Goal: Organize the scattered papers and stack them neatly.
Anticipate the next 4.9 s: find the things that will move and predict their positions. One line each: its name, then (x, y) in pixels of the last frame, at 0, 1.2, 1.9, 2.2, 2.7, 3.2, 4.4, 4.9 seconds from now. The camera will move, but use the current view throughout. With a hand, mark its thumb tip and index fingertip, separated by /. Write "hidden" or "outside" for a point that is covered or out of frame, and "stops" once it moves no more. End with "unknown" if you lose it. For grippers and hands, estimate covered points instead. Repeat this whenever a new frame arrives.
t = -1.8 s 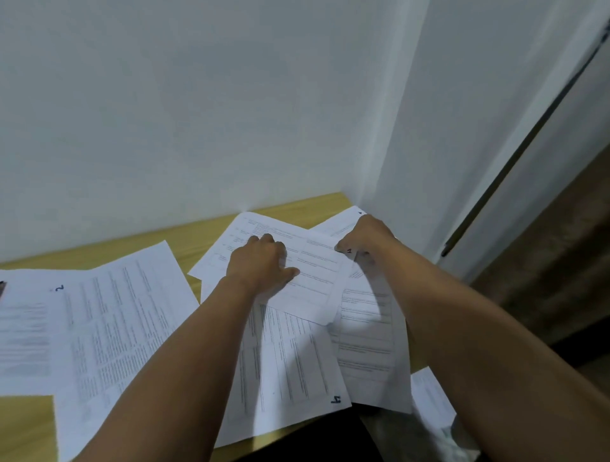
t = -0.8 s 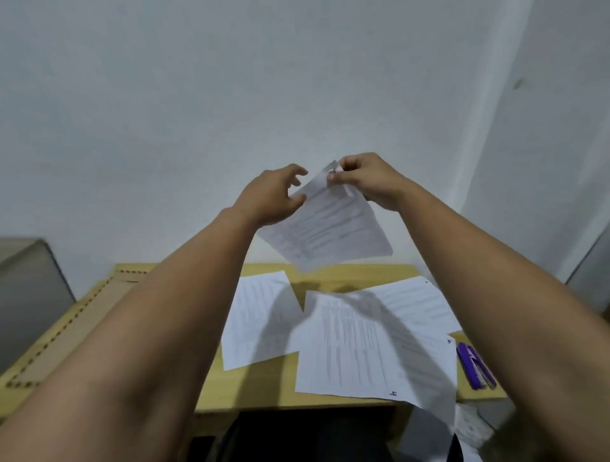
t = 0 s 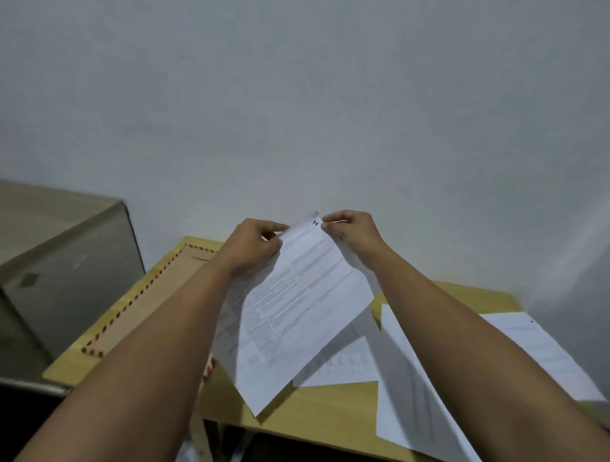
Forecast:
printed sheet numbered 1: (286, 310) (245, 299) (309, 277) (315, 279) (306, 283) (274, 312) (255, 339) (278, 346)
printed sheet numbered 2: (341, 354) (321, 312) (373, 388) (390, 421) (380, 406) (329, 356) hidden hidden
printed sheet numbered 3: hidden hidden hidden hidden hidden hidden (329, 302) (367, 338)
left hand: (277, 240)/(292, 229) (243, 241)/(256, 235) (298, 195)/(312, 178) (300, 195)/(311, 173) (297, 197)/(308, 180) (265, 233)/(280, 213) (248, 273)/(257, 257) (275, 273)/(291, 258)
right hand: (328, 231)/(329, 227) (329, 253)/(322, 246) (372, 190)/(366, 186) (375, 197)/(377, 183) (364, 201)/(363, 187) (319, 233)/(314, 220) (354, 305)/(366, 301) (395, 303)/(397, 299)

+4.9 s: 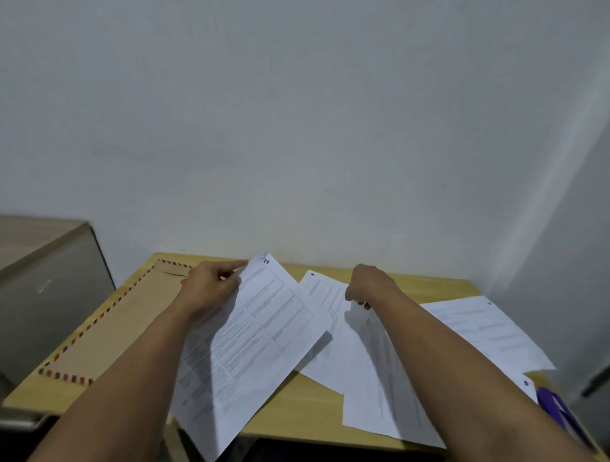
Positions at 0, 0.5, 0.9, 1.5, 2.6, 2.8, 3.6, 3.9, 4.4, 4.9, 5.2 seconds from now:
printed sheet numbered 1: (243, 348) (251, 333) (255, 333) (278, 306) (305, 311) (317, 311) (302, 344) (287, 341) (284, 343) (279, 339) (297, 336)
printed sheet numbered 3: (329, 331) (323, 343) (323, 341) (348, 263) hidden hidden hidden hidden hidden hidden hidden
printed sheet numbered 4: (386, 386) (386, 386) (386, 386) (386, 386) (386, 386) (386, 386) (386, 386) (386, 386) (406, 368) (392, 331) (406, 332)
left hand: (237, 278)/(251, 262) (250, 280)/(260, 266) (253, 279)/(261, 265) (273, 242)/(287, 225) (307, 237)/(317, 227) (318, 249)/(328, 239) (303, 284)/(318, 276) (288, 283)/(302, 273) (286, 283)/(299, 273) (278, 275)/(296, 264) (304, 267)/(318, 258)
right hand: (357, 297)/(358, 293) (316, 297)/(326, 277) (325, 280)/(338, 280) (327, 228)/(322, 230) (359, 242)/(356, 231) (368, 255)/(365, 245) (347, 291)/(344, 279) (376, 319)/(375, 295) (377, 310)/(372, 308) (384, 293)/(379, 281) (417, 335)/(445, 329)

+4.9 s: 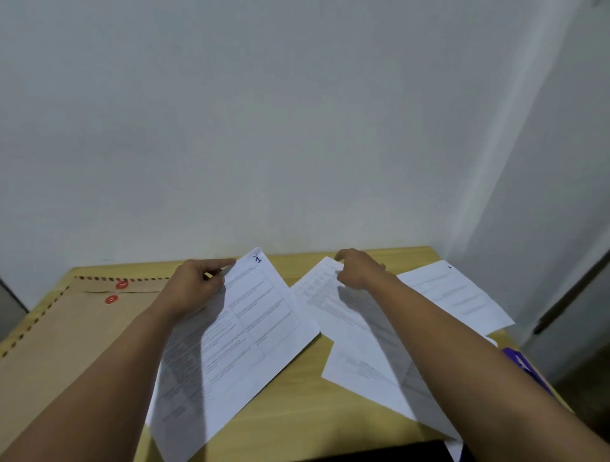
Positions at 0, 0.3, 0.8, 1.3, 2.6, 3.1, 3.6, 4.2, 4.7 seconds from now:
printed sheet numbered 1: (227, 352) (246, 347) (256, 340) (256, 327) (249, 294) (249, 282) (264, 322) (288, 328) (284, 331)
printed sheet numbered 4: (355, 319) (368, 316) (372, 318) (377, 292) (349, 265) hidden hidden hidden hidden
printed sheet numbered 5: (386, 381) (386, 381) (386, 381) (386, 381) (386, 381) (386, 381) (386, 381) (425, 380) (426, 359)
left hand: (218, 276)/(237, 261) (246, 264)/(260, 251) (257, 262)/(273, 248) (260, 245)/(277, 231) (220, 214)/(229, 215) (227, 200)/(239, 202) (280, 243)/(292, 233) (301, 247)/(313, 239) (295, 247)/(307, 239)
right hand: (344, 275)/(338, 262) (382, 314)/(410, 303) (386, 317)/(426, 308) (394, 255)/(397, 250) (271, 202)/(267, 198) (294, 197)/(288, 180) (381, 278)/(376, 264) (467, 362)/(467, 336) (454, 357)/(468, 337)

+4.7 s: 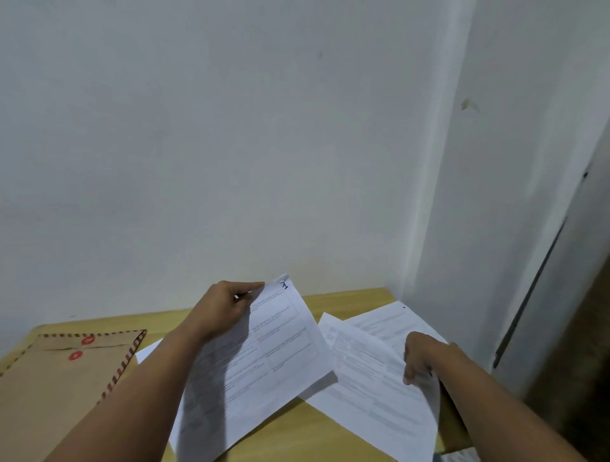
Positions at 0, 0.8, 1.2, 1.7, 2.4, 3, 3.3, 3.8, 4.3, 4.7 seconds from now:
printed sheet numbered 1: (243, 370) (228, 343) (229, 348) (226, 343) (237, 345) (266, 367) (267, 374) (267, 363) (252, 329) (239, 330)
printed sheet numbered 5: (374, 389) (290, 373) (254, 435) hidden hidden hidden hidden hidden hidden hidden
printed sheet numbered 6: (391, 326) (391, 326) (391, 326) (391, 326) (391, 326) (391, 326) (363, 311) (357, 284) (332, 267) (251, 451)
left hand: (253, 292)/(264, 284) (235, 268)/(248, 259) (221, 268)/(239, 252) (211, 270)/(214, 269) (234, 271)/(240, 268) (267, 312)/(284, 304) (267, 320)/(285, 310) (264, 311)/(286, 298) (238, 272)/(265, 250) (226, 258)/(253, 229)
right hand: (402, 388)/(415, 367) (322, 254)/(323, 259) (270, 236)/(261, 254) (247, 263)/(237, 264) (280, 264)/(274, 251) (384, 304)/(388, 294) (400, 319)/(416, 314) (394, 283)/(391, 281) (326, 244)/(323, 243) (287, 244)/(279, 247)

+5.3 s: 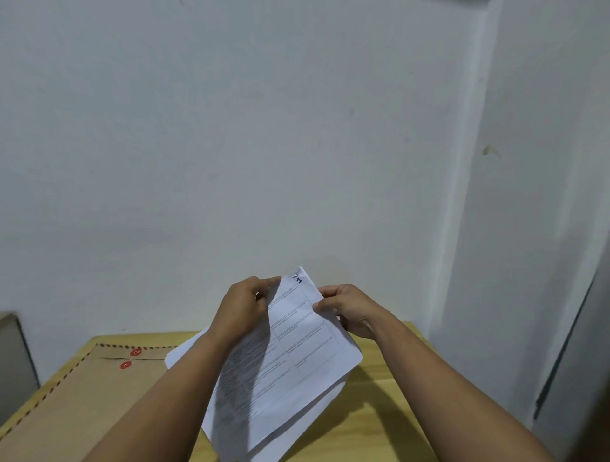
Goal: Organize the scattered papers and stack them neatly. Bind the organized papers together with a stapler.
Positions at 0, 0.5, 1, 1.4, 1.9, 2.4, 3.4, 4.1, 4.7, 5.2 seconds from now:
printed sheet numbered 1: (272, 360) (279, 389) (277, 378) (277, 373) (278, 368) (274, 374) (272, 430) (276, 425) stops
purple stapler: (483, 431) (483, 431) (483, 431) (483, 431) (483, 431) (483, 431) (483, 431) (483, 431) (480, 440) (393, 397)
left hand: (264, 295)/(285, 278) (267, 319)/(286, 304) (272, 306)/(286, 295) (272, 301)/(281, 290) (276, 296)/(282, 298) (275, 302)/(283, 297) (283, 377)/(291, 362) (285, 376)/(297, 360) (285, 385)/(294, 374) (288, 384)/(292, 377)
right hand: (316, 309)/(305, 301) (314, 334)/(311, 326) (318, 315)/(306, 307) (317, 309)/(306, 299) (313, 293)/(306, 298) (314, 298)/(307, 301) (316, 366)/(313, 356) (321, 361)/(323, 357) (457, 430)/(467, 429) (381, 392)/(383, 382)

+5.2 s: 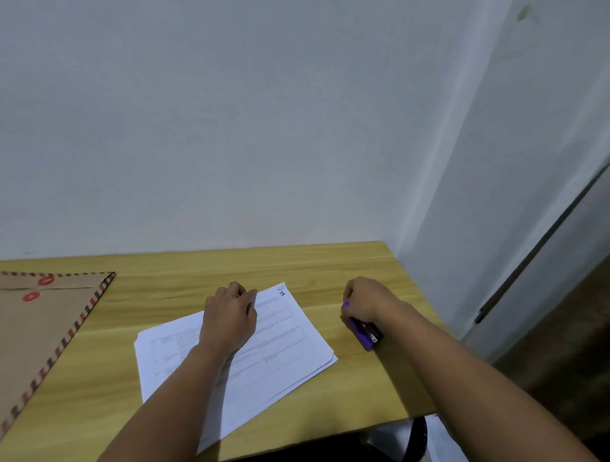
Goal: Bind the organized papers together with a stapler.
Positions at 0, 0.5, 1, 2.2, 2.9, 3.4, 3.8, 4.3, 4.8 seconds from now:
printed sheet numbered 1: (232, 357) (228, 357) (227, 353) (246, 351) (248, 345) (243, 340) (223, 363) (225, 362) (229, 361)
purple stapler: (362, 326) (360, 322) (358, 319) hidden hidden hidden (352, 324) (310, 282) (306, 291)
left hand: (244, 312)/(249, 305) (242, 309)/(243, 310) (246, 305)/(245, 305) (240, 283)/(248, 286) (229, 273)/(246, 269) (237, 277)/(255, 254) (239, 312)/(249, 288) (238, 307)/(251, 282) (236, 308)/(252, 282)
right hand: (348, 318)/(350, 307) (311, 376)/(298, 294) (294, 372)/(279, 300) (282, 294)/(289, 287) (281, 267)/(283, 278) (285, 267)/(278, 255) (331, 334)/(349, 305) (304, 286)/(322, 277) (294, 309)/(301, 290)

